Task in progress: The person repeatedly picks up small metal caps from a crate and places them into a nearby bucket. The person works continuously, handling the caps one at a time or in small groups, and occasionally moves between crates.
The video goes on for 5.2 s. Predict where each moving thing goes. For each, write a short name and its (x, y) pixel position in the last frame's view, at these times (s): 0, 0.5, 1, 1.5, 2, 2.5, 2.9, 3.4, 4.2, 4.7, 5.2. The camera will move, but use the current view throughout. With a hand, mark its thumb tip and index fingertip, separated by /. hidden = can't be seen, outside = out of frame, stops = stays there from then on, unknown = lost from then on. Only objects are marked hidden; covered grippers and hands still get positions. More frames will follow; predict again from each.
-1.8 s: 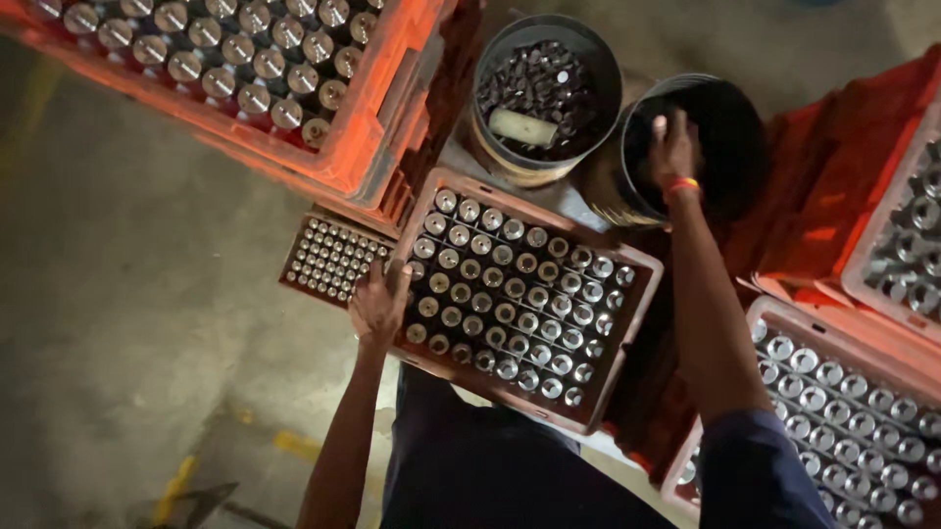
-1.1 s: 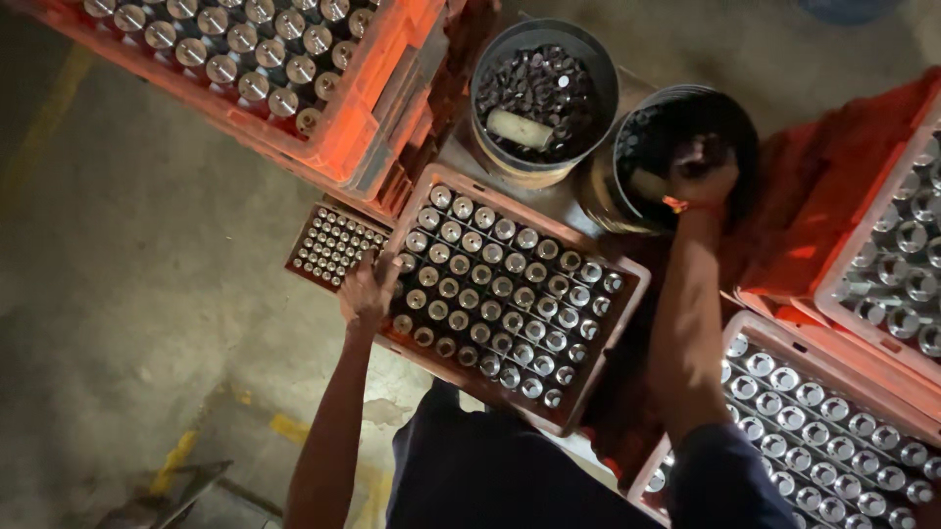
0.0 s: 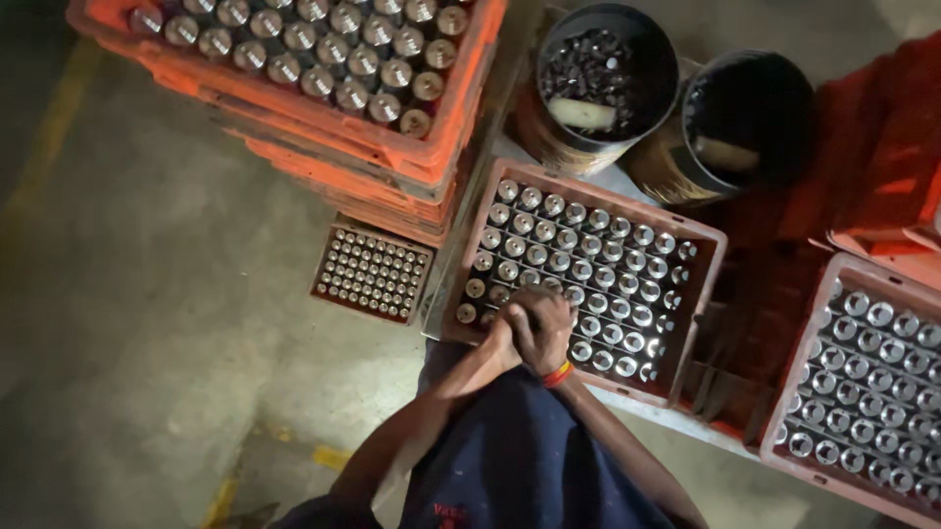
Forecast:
handful of small dark metal caps: (520, 316) (488, 314) (528, 332) (496, 320) (495, 323) (484, 339) (462, 332) (494, 334) (506, 332) (495, 322) (494, 325)
left hand: (525, 284)/(546, 290) (478, 290)/(490, 304) (525, 308)/(532, 318) (492, 297)/(505, 303) (494, 299)/(506, 299) (474, 316)/(490, 316) (453, 310)/(465, 302) (485, 313)/(500, 312) (501, 309)/(509, 303) (490, 300)/(503, 292) (487, 303)/(502, 301)
right hand: (518, 304)/(522, 296) (555, 228)/(547, 220) (540, 301)/(528, 298) (577, 220)/(575, 207) (557, 211)/(552, 190) (526, 328)/(522, 311) (500, 327)/(498, 317) (529, 303)/(526, 291) (529, 304)/(526, 294) (524, 283)/(528, 263) (540, 255)/(539, 246)

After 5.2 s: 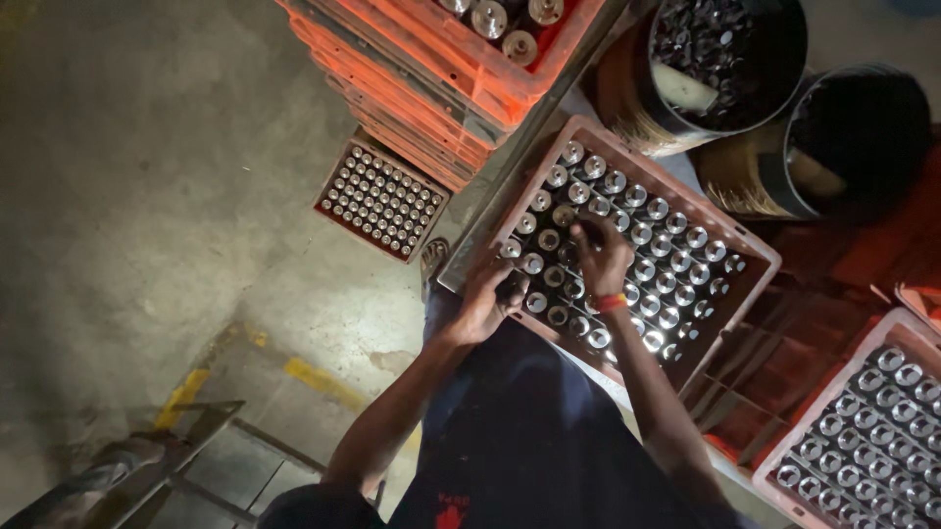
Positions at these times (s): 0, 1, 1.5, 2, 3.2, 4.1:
handful of small dark metal caps: (509, 288) (523, 272) (522, 282) (530, 293) (517, 266) hidden
left hand: (507, 264)/(523, 266) (516, 256)/(531, 255) (525, 257)/(536, 252) (535, 277)/(535, 251) (524, 267)/(526, 255) (461, 264)/(470, 265)
right hand: (576, 229)/(577, 219) (581, 218)/(585, 204) (578, 201)/(573, 185) (543, 283)/(534, 280) (538, 258)/(533, 235) (725, 141)/(712, 135)

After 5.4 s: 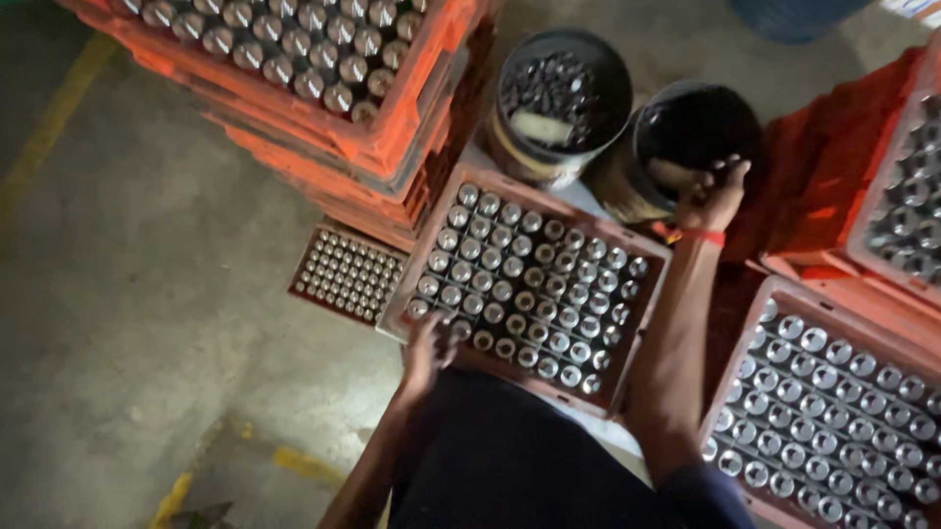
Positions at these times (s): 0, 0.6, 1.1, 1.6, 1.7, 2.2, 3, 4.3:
handful of small dark metal caps: (712, 181) (481, 324) (462, 324) (431, 334) (434, 324) (448, 323) (454, 337) (456, 345)
left hand: (435, 314)/(453, 315) (481, 297)/(505, 300) (453, 297)/(469, 299) (423, 305)/(432, 301) (428, 302)/(437, 297) (445, 301)/(448, 296) (455, 316)/(460, 299) (447, 324)/(454, 310)
right hand: (754, 148)/(733, 149) (456, 328)/(463, 317) (493, 255)/(492, 247) (476, 213)/(472, 204) (478, 220)/(479, 208) (461, 289)/(457, 282) (461, 325)/(451, 314) (449, 337)/(447, 320)

